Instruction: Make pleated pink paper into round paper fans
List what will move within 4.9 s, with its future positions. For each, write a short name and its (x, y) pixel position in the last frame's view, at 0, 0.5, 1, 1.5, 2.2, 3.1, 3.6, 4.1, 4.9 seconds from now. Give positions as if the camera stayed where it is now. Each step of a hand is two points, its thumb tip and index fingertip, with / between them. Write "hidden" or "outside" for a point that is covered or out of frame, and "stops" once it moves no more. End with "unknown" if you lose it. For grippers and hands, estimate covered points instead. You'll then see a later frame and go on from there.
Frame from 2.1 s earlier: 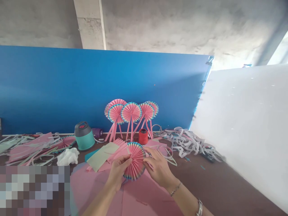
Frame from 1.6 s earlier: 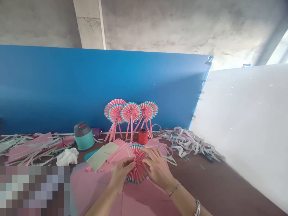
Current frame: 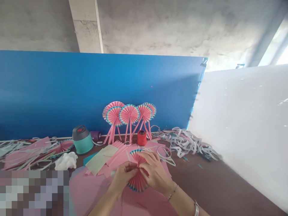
pleated pink paper fan with blue rim: (138, 169) (135, 167) (133, 165) (135, 163) (140, 159) stops
left hand: (140, 169)/(138, 167) (136, 166)/(136, 165) (133, 163)/(133, 163) (133, 164)/(129, 155) (128, 157)/(126, 163) (137, 170)/(133, 161) (131, 164)/(129, 153) (130, 163)/(133, 162) (129, 164)/(132, 164)
right hand: (142, 167)/(139, 170) (143, 166)/(140, 164) (146, 162)/(144, 161) (149, 157)/(147, 162) (153, 152)/(151, 155) (154, 151)/(152, 153) (154, 150)/(152, 153) (154, 152)/(152, 153) (155, 150)/(153, 150)

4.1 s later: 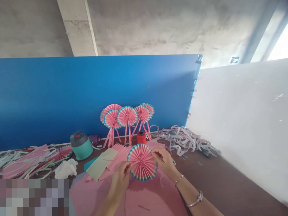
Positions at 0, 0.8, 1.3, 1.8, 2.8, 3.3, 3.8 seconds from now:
pleated pink paper fan with blue rim: (142, 162) (142, 161) (142, 161) (141, 159) (144, 156) (137, 163) (137, 162)
left hand: (130, 166)/(133, 164) (130, 167)/(133, 166) (130, 168)/(134, 167) (129, 166)/(132, 167) (126, 162)/(132, 155) (129, 162)/(126, 153) (129, 162)/(119, 150)
right hand: (154, 153)/(151, 155) (155, 151)/(152, 151) (152, 150)/(152, 155) (153, 153)/(154, 159) (150, 156)/(147, 152) (142, 167)/(141, 155) unknown

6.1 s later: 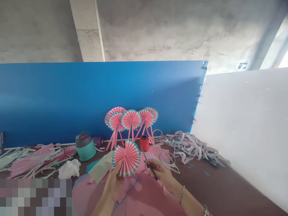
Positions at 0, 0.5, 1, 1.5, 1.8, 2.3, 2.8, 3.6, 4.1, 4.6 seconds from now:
pleated pink paper fan with blue rim: (126, 158) (130, 160) (130, 160) (130, 161) (130, 161) (130, 162) (130, 162) (130, 163) (131, 162) (134, 165)
left hand: (123, 163)/(120, 158) (125, 164)/(124, 158) (126, 165)/(126, 159) (126, 165)/(125, 160) (125, 165)/(125, 160) (126, 165)/(125, 160) (126, 165)/(126, 162) (124, 165)/(125, 161) (126, 165)/(126, 161) (129, 167)/(129, 164)

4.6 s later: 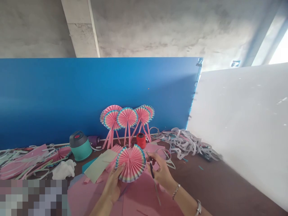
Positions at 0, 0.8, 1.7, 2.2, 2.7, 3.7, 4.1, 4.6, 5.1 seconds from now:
pleated pink paper fan with blue rim: (130, 163) (131, 164) (131, 179) (134, 184) (135, 185) (135, 198) (137, 200) (136, 176) (137, 160)
black-handled scissors: (150, 164) (150, 165) (151, 163) (152, 162) (153, 161) (146, 168) (147, 168) (153, 158) (156, 156)
left hand: (126, 165)/(125, 162) (126, 165)/(126, 162) (126, 175)/(128, 167) (129, 179)/(132, 170) (130, 172)/(133, 167) (135, 180)/(133, 172) (138, 184)/(138, 172) (119, 158)/(127, 156) (130, 167)/(134, 163)
right hand: (148, 163)/(146, 158) (148, 164)/(145, 159) (148, 167)/(146, 162) (146, 165)/(146, 158) (147, 162)/(146, 157) (143, 178)/(140, 167) (142, 179)/(139, 168) (148, 162)/(147, 155) (150, 157)/(151, 154)

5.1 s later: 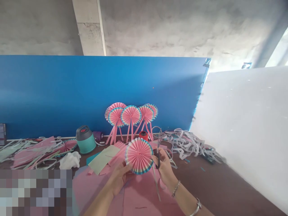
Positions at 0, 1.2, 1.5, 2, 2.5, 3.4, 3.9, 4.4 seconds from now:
pleated pink paper fan with blue rim: (139, 156) (137, 157) (136, 157) (136, 157) (135, 159) (127, 158) (128, 161) (129, 162)
black-handled scissors: (158, 154) (155, 158) (155, 158) (154, 158) (152, 161) (148, 164) (148, 165) (149, 166)
left hand: (132, 162)/(136, 159) (125, 156)/(127, 153) (125, 156)/(126, 154) (125, 156)/(125, 155) (122, 155)/(124, 155) (118, 154)/(115, 154) (120, 155)/(118, 157) (121, 154)/(119, 157)
right hand: (152, 154)/(153, 151) (148, 160)/(150, 149) (148, 160)/(149, 149) (147, 161)/(148, 151) (146, 164)/(145, 154) (142, 167)/(142, 163) stops

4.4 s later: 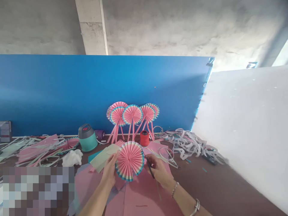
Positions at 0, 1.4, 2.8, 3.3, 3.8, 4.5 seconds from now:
pleated pink paper fan with blue rim: (130, 161) (130, 157) (137, 157) (131, 157) (126, 157) (127, 157)
black-handled scissors: (149, 165) (154, 177) stops
left hand: (122, 153)/(120, 156) (122, 153)/(120, 155) (132, 160)/(131, 154) unknown
right hand: (143, 166)/(144, 160) (143, 166)/(140, 165) (148, 161)/(147, 154) (152, 160)/(150, 158) (148, 170)/(148, 170) (146, 172)/(146, 167)

